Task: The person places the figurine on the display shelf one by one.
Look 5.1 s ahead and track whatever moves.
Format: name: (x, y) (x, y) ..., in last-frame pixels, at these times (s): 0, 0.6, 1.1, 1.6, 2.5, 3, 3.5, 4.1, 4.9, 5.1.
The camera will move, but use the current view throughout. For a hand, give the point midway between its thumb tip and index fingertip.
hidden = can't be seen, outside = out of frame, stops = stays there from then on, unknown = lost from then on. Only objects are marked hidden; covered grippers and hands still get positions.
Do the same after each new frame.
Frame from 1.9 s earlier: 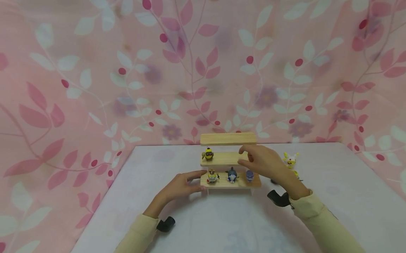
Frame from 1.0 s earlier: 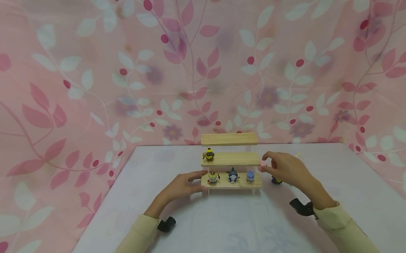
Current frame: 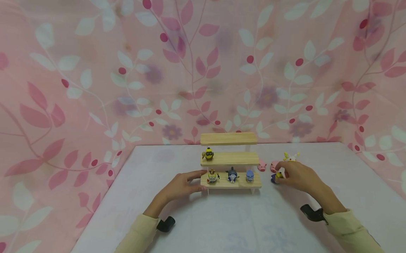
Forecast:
yellow minion figurine with blue cape: (277, 178) (277, 178) (279, 174) (276, 166) (257, 155) (243, 154) (234, 153) (229, 154) stops
right hand: (275, 179) (278, 180) (280, 176) (278, 168) (258, 158) (243, 155) (234, 155) (229, 155) (235, 155) (241, 156)

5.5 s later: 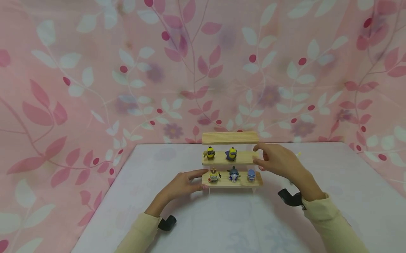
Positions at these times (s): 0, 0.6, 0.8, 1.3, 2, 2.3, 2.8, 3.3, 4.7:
yellow minion figurine in tan outfit: (295, 179) (295, 179) (295, 179) (295, 179) (295, 176) (295, 177) (295, 176) (296, 177) (287, 160)
right hand: (253, 158) (268, 163) (273, 165) (283, 171) (291, 175) (293, 177) (294, 179) (295, 180) (286, 164)

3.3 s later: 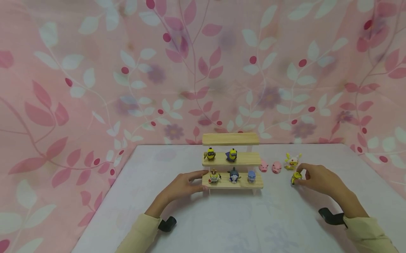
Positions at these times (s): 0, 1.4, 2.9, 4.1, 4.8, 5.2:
yellow minion figurine in tan outfit: (296, 178) (287, 162) (254, 153) (251, 155) stops
right hand: (296, 181) (287, 165) (254, 156) (257, 156) (270, 162) (269, 165)

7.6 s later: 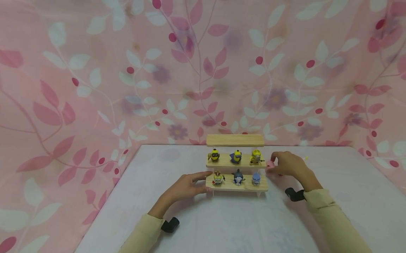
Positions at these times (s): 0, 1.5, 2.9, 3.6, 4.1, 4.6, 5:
pink pig figurine: (270, 165) (274, 152) (234, 140) (219, 136) (215, 137) stops
right hand: (269, 169) (273, 156) (231, 143) (217, 139) (213, 138) (214, 138) (224, 138)

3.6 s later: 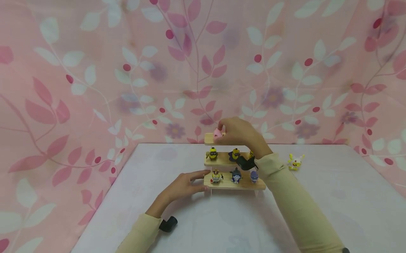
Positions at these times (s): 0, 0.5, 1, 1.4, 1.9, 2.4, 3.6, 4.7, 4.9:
right hand: (216, 137) (212, 137) (212, 136) (222, 137) (233, 141) (246, 147) (269, 159) (278, 165) (278, 166)

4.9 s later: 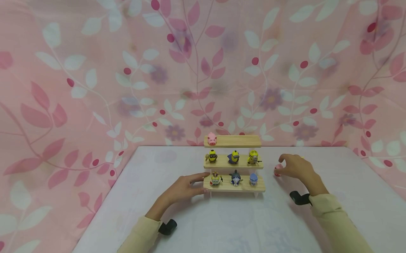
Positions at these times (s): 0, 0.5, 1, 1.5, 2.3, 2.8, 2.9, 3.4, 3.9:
pink pig figurine: (278, 170) (278, 170) (278, 170) (280, 166) (280, 155) (270, 147) (267, 146) (252, 141) (241, 137)
right hand: (278, 168) (279, 171) (279, 172) (280, 167) (280, 156) (269, 149) (265, 147) (250, 143) (238, 139)

